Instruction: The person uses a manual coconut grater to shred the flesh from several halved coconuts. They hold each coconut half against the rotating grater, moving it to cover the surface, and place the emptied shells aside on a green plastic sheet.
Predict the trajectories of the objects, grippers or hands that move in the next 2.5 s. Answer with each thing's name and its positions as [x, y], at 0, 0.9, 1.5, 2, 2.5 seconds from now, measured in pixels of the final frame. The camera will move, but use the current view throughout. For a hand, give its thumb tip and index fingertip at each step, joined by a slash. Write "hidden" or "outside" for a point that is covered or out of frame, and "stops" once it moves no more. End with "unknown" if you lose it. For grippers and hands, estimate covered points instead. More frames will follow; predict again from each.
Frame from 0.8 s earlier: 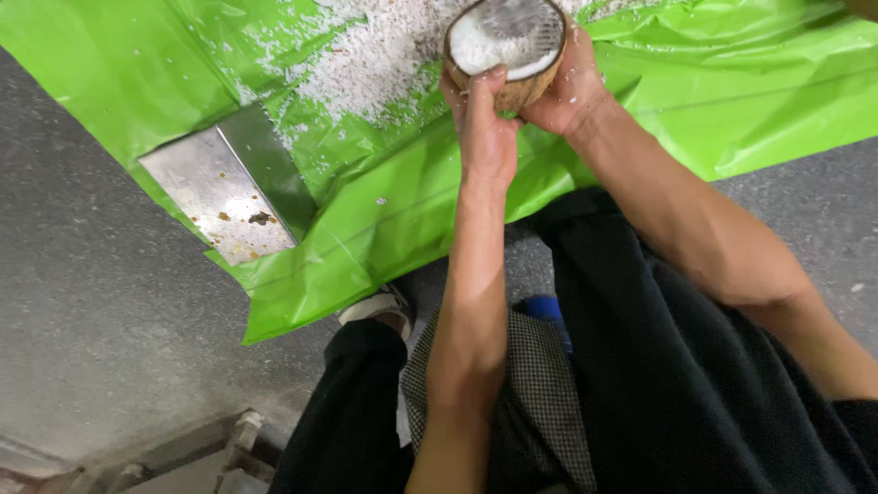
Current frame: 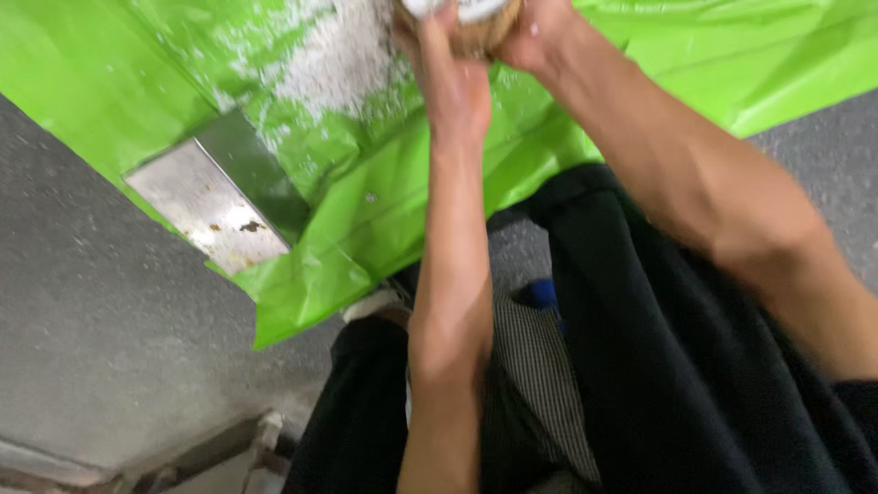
brown coconut half with white flesh: [460, 16] [466, 63] [466, 42] [468, 43] [490, 54]
left hand: [452, 19]/outside [463, 95]/[414, 76] [465, 45]/[420, 19] [463, 62]/[414, 37] [482, 81]/[443, 54]
right hand: outside [505, 9]/[448, 28] outside outside/[455, 2] outside/[474, 9]

